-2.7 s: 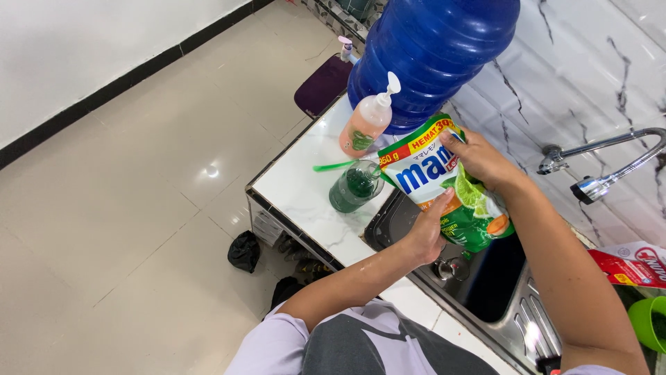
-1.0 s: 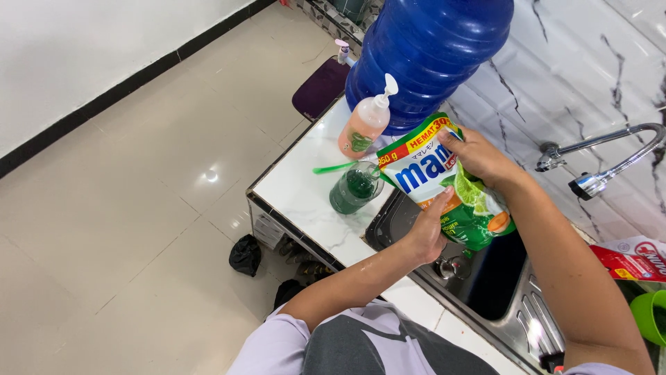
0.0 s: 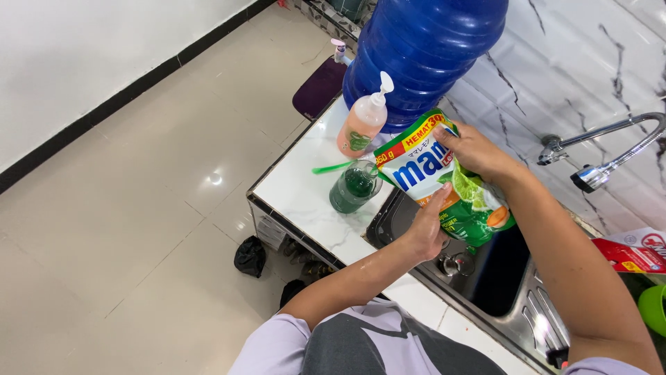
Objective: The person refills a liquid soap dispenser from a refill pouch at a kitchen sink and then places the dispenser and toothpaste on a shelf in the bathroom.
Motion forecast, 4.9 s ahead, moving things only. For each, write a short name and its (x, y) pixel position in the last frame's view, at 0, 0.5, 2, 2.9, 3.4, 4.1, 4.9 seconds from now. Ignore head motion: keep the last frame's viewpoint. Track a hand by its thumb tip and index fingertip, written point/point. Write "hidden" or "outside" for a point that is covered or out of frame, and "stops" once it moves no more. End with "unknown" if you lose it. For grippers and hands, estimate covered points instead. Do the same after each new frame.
green dish soap refill pouch: (443, 179) (442, 184) (414, 241) (482, 185) (456, 175) (466, 169) (469, 168)
left hand: (447, 187)/(459, 185) (445, 191)/(457, 189) (444, 222)/(434, 218) (509, 151)/(488, 149) (437, 138)/(440, 143) (426, 133)/(431, 140) (423, 132)/(430, 135)
right hand: (435, 130)/(425, 135) (436, 134)/(426, 140) (450, 210)/(433, 202) (504, 221)/(469, 184) (492, 202)/(489, 177) (511, 187)/(505, 167) (519, 178)/(512, 160)

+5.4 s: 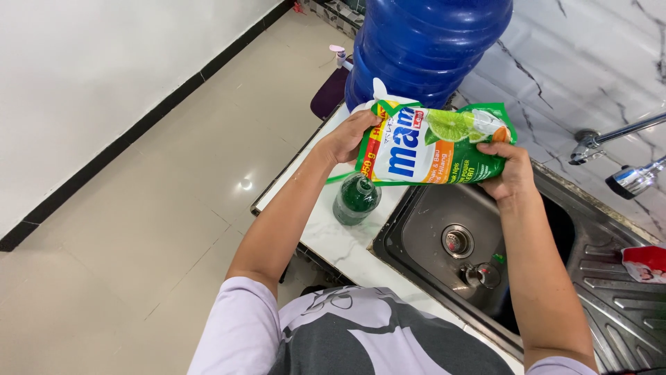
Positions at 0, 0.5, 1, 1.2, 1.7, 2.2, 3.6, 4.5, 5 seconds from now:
left hand: (379, 118)/(393, 121) (378, 117)/(393, 121) (380, 115)/(394, 118) (381, 114)/(395, 118) (381, 115)/(393, 118) (380, 114)/(394, 117) (384, 108)/(394, 112) stops
right hand: (484, 145)/(477, 130) (483, 141)/(478, 128) (485, 137)/(479, 123) (486, 136)/(480, 121) (487, 134)/(482, 121) (488, 133)/(481, 117) (493, 130)/(485, 115) stops

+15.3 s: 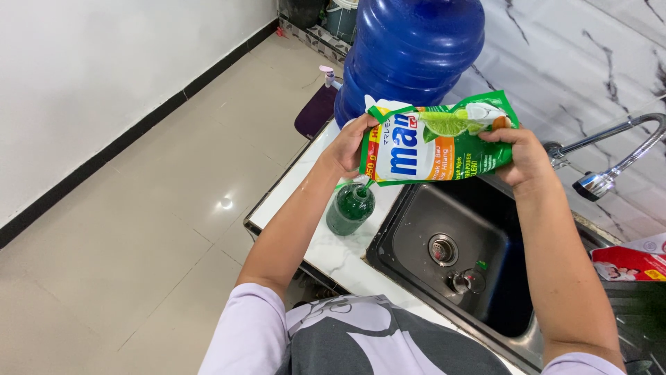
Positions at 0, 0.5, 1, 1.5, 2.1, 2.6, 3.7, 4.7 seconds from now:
right hand: (488, 132)/(486, 115) (487, 133)/(483, 114) (485, 135)/(485, 111) (486, 135)/(488, 110) (488, 135)/(488, 109) (489, 134)/(489, 108) (484, 134)/(486, 105) (487, 131)/(487, 99)

